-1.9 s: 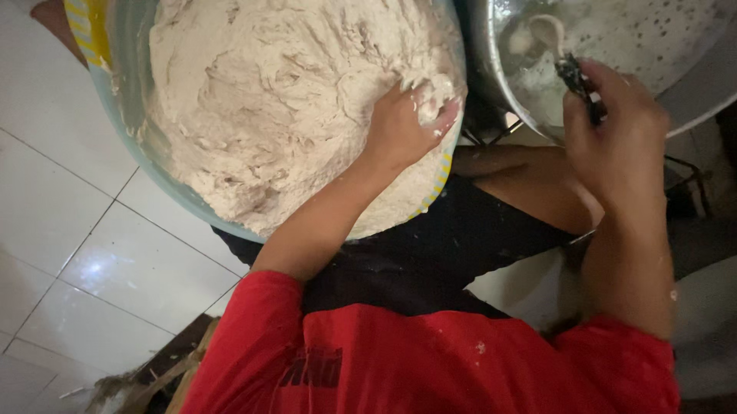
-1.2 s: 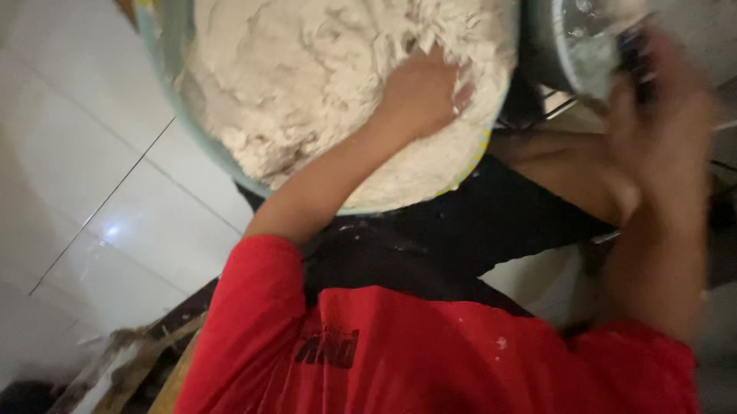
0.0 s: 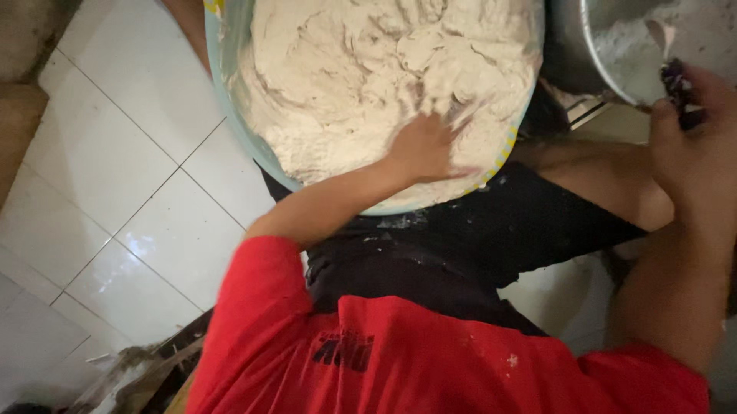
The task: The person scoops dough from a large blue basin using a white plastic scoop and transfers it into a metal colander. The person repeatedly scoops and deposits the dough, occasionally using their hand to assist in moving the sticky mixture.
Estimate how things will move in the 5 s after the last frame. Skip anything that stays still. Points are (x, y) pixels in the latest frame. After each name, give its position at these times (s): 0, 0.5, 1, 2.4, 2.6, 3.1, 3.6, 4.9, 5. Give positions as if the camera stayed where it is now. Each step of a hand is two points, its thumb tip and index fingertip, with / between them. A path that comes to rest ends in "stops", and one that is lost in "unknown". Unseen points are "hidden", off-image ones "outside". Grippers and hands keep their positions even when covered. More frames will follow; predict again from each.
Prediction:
white scoop with black handle: (671, 69) (663, 72) (701, 43) (700, 39) (601, 83) (663, 44) (584, 85) (596, 82) (577, 90)
mass of pale sticky dough: (386, 86) (383, 83) (386, 91) (389, 53) (383, 48) (375, 53) (375, 50) (383, 54) (379, 55)
left hand: (479, 171)/(469, 104) outside outside (561, 59)/(541, 48) (563, 70)/(541, 51) (557, 79)/(518, 50) (557, 73)/(544, 56) (560, 70)/(549, 52) (551, 78)/(552, 55)
right hand: (668, 108)/(686, 84) (656, 97)/(679, 72) (697, 74)/(710, 48) (696, 82)/(703, 52) (612, 118)/(626, 77) (667, 86)/(681, 40) (598, 124)/(610, 73) (608, 118)/(624, 75) (593, 126)/(602, 84)

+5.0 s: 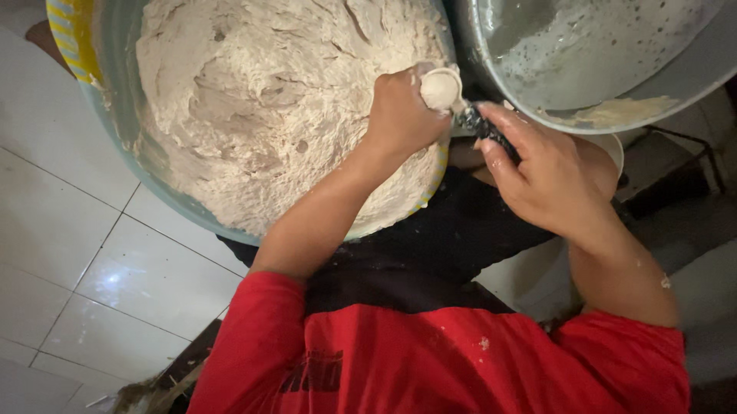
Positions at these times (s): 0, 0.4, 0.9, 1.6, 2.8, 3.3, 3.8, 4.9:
white scoop with black handle: (466, 114) (524, 62) (461, 113) (526, 76) (472, 110) (490, 97) (553, 25) (548, 48)
left hand: (451, 98)/(447, 78) (451, 95)/(417, 87) (454, 101)/(438, 81) (448, 86)/(422, 79) (446, 101)/(428, 89) (428, 104)/(391, 75) (445, 86)/(427, 94) (449, 83)/(428, 82)
right hand: (488, 144)/(485, 106) (536, 92)/(539, 53) (484, 147)/(477, 104) (538, 108)/(538, 66) (498, 142)/(492, 106) (511, 124)/(501, 92) (557, 70)/(572, 43) (552, 82)/(560, 47)

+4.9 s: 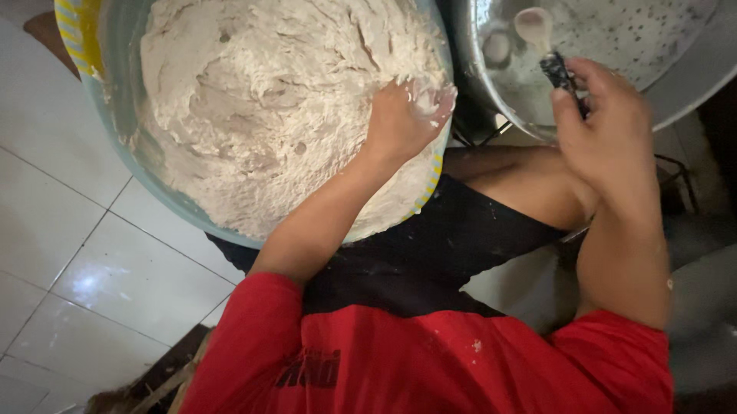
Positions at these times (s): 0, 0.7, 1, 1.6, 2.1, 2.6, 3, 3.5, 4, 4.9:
white scoop with black handle: (550, 61) (527, 79) (558, 66) (473, 127) (543, 43) (493, 109) (510, 98) (489, 105) (521, 88) (473, 106)
left hand: (455, 92)/(434, 90) (461, 112)/(431, 102) (454, 99)/(436, 99) (409, 84)/(388, 70) (412, 29)/(371, 22) (464, 99)/(444, 89) (454, 100)/(422, 80) (461, 95)/(440, 76) (456, 102)/(418, 87) (385, 95)/(377, 86)
right hand: (555, 94)/(562, 61) (538, 119)/(540, 77) (560, 107)/(567, 67) (493, 158)/(480, 125) (554, 78)/(567, 49) (511, 143)/(512, 108) (529, 132)/(525, 91) (513, 138)/(511, 95) (531, 123)/(531, 77) (491, 135)/(479, 96)

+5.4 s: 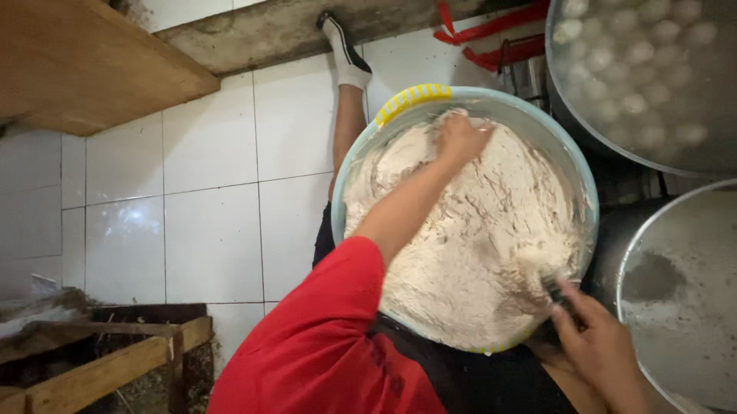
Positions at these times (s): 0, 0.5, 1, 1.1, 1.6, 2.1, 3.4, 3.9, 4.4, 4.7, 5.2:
white scoop with black handle: (552, 286) (650, 278) (644, 265) (636, 256) (696, 249) (615, 254) (617, 258) (688, 256) (611, 254) (639, 256) (646, 260)
mass of pale sticky dough: (463, 233) (446, 208) (497, 187) (495, 182) (489, 177) (484, 177) (488, 175) (487, 180) (484, 176) stops
left hand: (495, 126)/(466, 121) (545, 254)/(531, 211) (612, 247)/(603, 229) (609, 242)/(602, 225) (608, 231)/(587, 211) (598, 240)/(593, 226) (603, 239)/(603, 224) (606, 237)/(587, 218) (602, 237)/(598, 222) (586, 236)/(572, 214) (595, 233)/(574, 220)
right hand: (558, 310)/(563, 279) (648, 304)/(667, 285) (649, 294)/(664, 265) (639, 283)/(654, 253) (698, 282)/(718, 255) (618, 281)/(633, 250) (624, 289)/(630, 268) (693, 280)/(709, 261) (618, 283)/(629, 261) (653, 286)/(650, 263) (655, 289)/(661, 264)

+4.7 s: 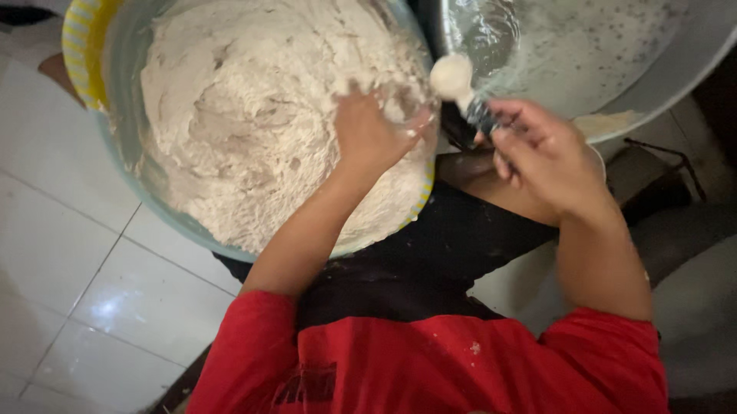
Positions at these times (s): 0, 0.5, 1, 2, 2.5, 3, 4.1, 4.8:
white scoop with black handle: (474, 109) (483, 108) (441, 146) (459, 124) (503, 92) (454, 133) (443, 151) (531, 93)
left hand: (426, 113)/(400, 97) (429, 107)/(403, 106) (422, 133)/(407, 95) (437, 114)/(419, 104) (437, 120)/(404, 108) (438, 127)/(418, 102) (431, 133)/(421, 117) (407, 95)/(375, 84)
right hand: (501, 135)/(489, 108) (505, 135)/(497, 103) (466, 167)/(451, 143) (480, 155)/(473, 119) (518, 123)/(516, 84) (476, 165)/(468, 126) (462, 174)/(451, 141) (543, 136)/(547, 93)

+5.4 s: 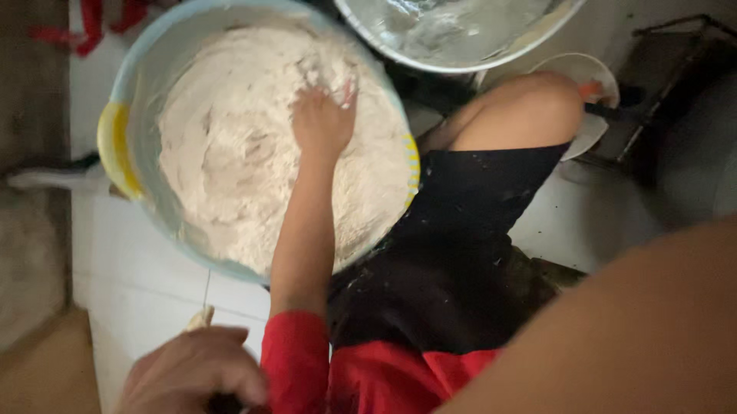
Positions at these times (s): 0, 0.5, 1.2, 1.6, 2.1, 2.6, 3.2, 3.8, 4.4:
white scoop with black handle: (201, 322) (327, 160) outside (402, 61) (443, 2) (405, 61) outside (418, 74) (414, 48)
mass of pale sticky dough: (282, 149) (317, 141) (282, 123) (273, 130) (274, 126) (268, 128) (268, 126) (269, 138) (260, 139)
left hand: (350, 84)/(311, 84) (304, 79)/(296, 89) (380, 53)/(371, 59) (392, 69)/(372, 68) (392, 56)/(361, 57) (400, 64)/(377, 60) (395, 54)/(370, 59) (396, 73)/(368, 62) (375, 59)/(358, 65)
right hand: (361, 214)/(337, 196) (484, 88)/(424, 58) (488, 3)/outside (424, 82)/(412, 48) (464, 18)/outside (430, 83)/(415, 48) (468, 10)/outside (444, 86)/(424, 64) (438, 68)/(426, 35)

